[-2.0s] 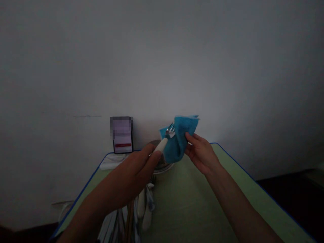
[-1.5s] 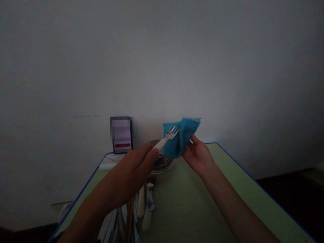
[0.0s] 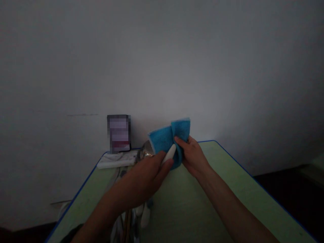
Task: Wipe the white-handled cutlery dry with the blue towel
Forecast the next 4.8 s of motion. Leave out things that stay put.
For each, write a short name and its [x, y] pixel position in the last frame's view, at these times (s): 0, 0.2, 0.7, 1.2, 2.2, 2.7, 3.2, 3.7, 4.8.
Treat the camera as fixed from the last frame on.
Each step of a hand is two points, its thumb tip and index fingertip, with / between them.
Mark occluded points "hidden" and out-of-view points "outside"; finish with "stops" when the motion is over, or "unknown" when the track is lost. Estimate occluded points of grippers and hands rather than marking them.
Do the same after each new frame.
white-handled fork: [171, 153] [172, 153] [168, 154] [159, 147] [171, 153] [165, 156] [156, 145] [159, 141] [154, 137]
blue towel: [171, 140] [179, 142] [183, 152] [181, 159] [175, 144] [179, 140] [177, 133] [174, 135] [171, 135]
left hand: [172, 162]/[169, 168] [173, 164]/[170, 171] [168, 160]/[163, 169] [152, 152]/[151, 156] [167, 169]/[161, 179] [162, 168]/[153, 180] [158, 156]/[150, 169] [162, 150]/[156, 165] [154, 144]/[148, 161]
right hand: [174, 135]/[173, 135] [182, 131]/[180, 140] [178, 151]/[175, 147] [181, 151]/[175, 153] [176, 133]/[174, 137] [185, 129]/[181, 132] [189, 129]/[178, 128] [181, 140]/[184, 136] [180, 127]/[171, 123]

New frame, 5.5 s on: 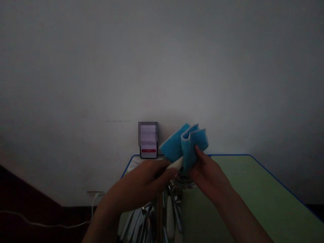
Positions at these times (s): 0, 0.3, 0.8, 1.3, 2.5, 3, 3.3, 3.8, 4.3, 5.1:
white-handled fork: [178, 163] [184, 170] [200, 177] [222, 180] [219, 175] hidden hidden hidden hidden [212, 209]
blue towel: [184, 144] [187, 145] [198, 146] [228, 153] [224, 154] [234, 175] [229, 201] [225, 206] [229, 203] [238, 181]
left hand: [179, 171]/[170, 186] [184, 178]/[176, 192] [201, 190]/[190, 205] [223, 197]/[211, 186] [222, 188]/[212, 186] [216, 189]/[206, 197] [210, 175]/[204, 170] [211, 181]/[205, 180] [217, 183]/[212, 188] [209, 178]/[203, 184]
right hand: [194, 145]/[187, 141] [193, 147]/[190, 145] [210, 146]/[201, 141] [236, 151]/[235, 145] [234, 153]/[222, 147] [243, 169]/[232, 173] [235, 194]/[233, 201] [232, 197]/[232, 209] [227, 195]/[230, 205] [248, 182]/[246, 193]

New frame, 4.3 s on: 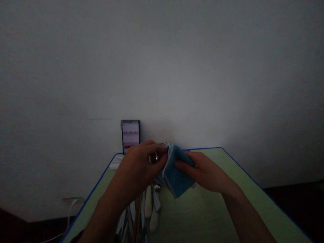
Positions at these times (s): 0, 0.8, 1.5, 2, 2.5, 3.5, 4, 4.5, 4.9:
white-handled fork: hidden [165, 175] [167, 160] [165, 147] [166, 154] hidden hidden [171, 164] [172, 165]
blue towel: [177, 170] [183, 155] [183, 158] [174, 174] [181, 181] [186, 187] [187, 190] [190, 187] [189, 187]
left hand: [168, 156]/[166, 161] [164, 154]/[160, 159] [157, 143]/[154, 148] [161, 143]/[156, 149] [167, 149]/[161, 160] [166, 150]/[161, 168] [170, 153]/[165, 168] [165, 160]/[165, 160] [168, 170]/[174, 161]
right hand: [176, 164]/[179, 172] [188, 154]/[190, 163] [189, 151]/[183, 160] [176, 165]/[173, 175] [177, 169]/[180, 171] [178, 172]/[180, 176] [180, 176]/[183, 180] [182, 173]/[187, 178] [183, 173]/[187, 178]

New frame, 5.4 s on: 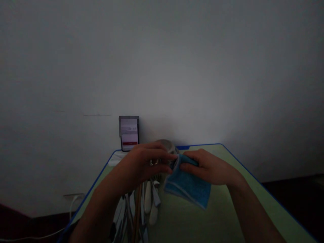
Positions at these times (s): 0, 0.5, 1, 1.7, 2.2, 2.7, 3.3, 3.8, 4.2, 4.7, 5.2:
white-handled fork: [174, 162] [173, 159] [174, 157] [190, 153] [188, 159] [179, 163] [166, 155] [169, 159] [165, 156] [170, 154] [169, 151]
blue towel: [188, 182] [186, 179] [187, 178] [193, 137] [192, 137] [187, 139] [188, 154] [189, 166] [187, 162] [187, 157] [189, 140]
left hand: [170, 170]/[178, 160] [167, 160]/[176, 153] [170, 159]/[176, 151] [183, 176]/[180, 173] [180, 167]/[174, 177] [176, 172]/[170, 178] [162, 158]/[160, 162] [167, 162]/[165, 165] [163, 159]/[161, 162] [167, 158]/[163, 165] [167, 155]/[162, 165]
right hand: [180, 168]/[181, 171] [181, 164]/[180, 168] [181, 161]/[181, 166] [201, 133]/[196, 131] [199, 134]/[195, 131] [196, 133]/[192, 131] [187, 149]/[185, 150] [182, 161]/[183, 160] [187, 154]/[184, 157] [184, 147]/[187, 152] [200, 130]/[191, 130]

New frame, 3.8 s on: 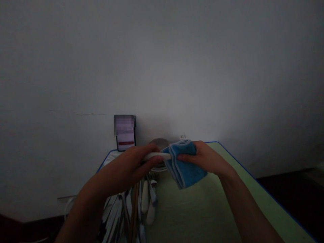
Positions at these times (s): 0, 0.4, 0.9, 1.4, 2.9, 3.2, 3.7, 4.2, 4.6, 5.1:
white-handled fork: [165, 157] [161, 154] [166, 152] [165, 148] [166, 151] [169, 151] [169, 149] [171, 151] stops
blue towel: [185, 163] [183, 159] [183, 155] [185, 137] [187, 134] [188, 134] [189, 134] stops
left hand: [163, 160]/[161, 162] [159, 157]/[157, 160] [163, 156]/[159, 163] [163, 152]/[158, 163] [164, 158]/[160, 168] [166, 160]/[163, 168] [166, 157]/[163, 162] [168, 158]/[164, 164] [169, 159]/[166, 163] [168, 159]/[168, 162]
right hand: [178, 158]/[180, 158] [183, 151]/[181, 155] [180, 144]/[183, 150] [196, 127]/[187, 127] [185, 133]/[181, 131] [183, 138]/[180, 133] [180, 144]/[178, 135] [183, 139]/[179, 137] [182, 144]/[179, 138] [181, 141]/[178, 137]

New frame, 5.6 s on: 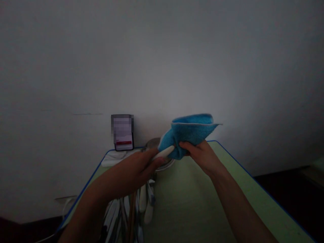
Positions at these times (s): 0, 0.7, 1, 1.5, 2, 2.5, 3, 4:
white-handled fork: [168, 151] [167, 152] [167, 152] [167, 148] [161, 145] [160, 150] stops
blue towel: [187, 134] [187, 133] [188, 134] [193, 131] [190, 141] [185, 149] [186, 146] [187, 143]
left hand: [165, 159]/[164, 163] [165, 159]/[164, 164] [165, 160]/[164, 165] [164, 155]/[162, 162] [154, 146]/[153, 146] [155, 148]/[155, 151] stops
right hand: [179, 142]/[176, 137] [178, 143]/[175, 136] [177, 141]/[175, 135] [182, 135]/[178, 134] [181, 150]/[176, 139] [177, 159]/[171, 144] [178, 155]/[171, 147] [176, 151]/[172, 141]

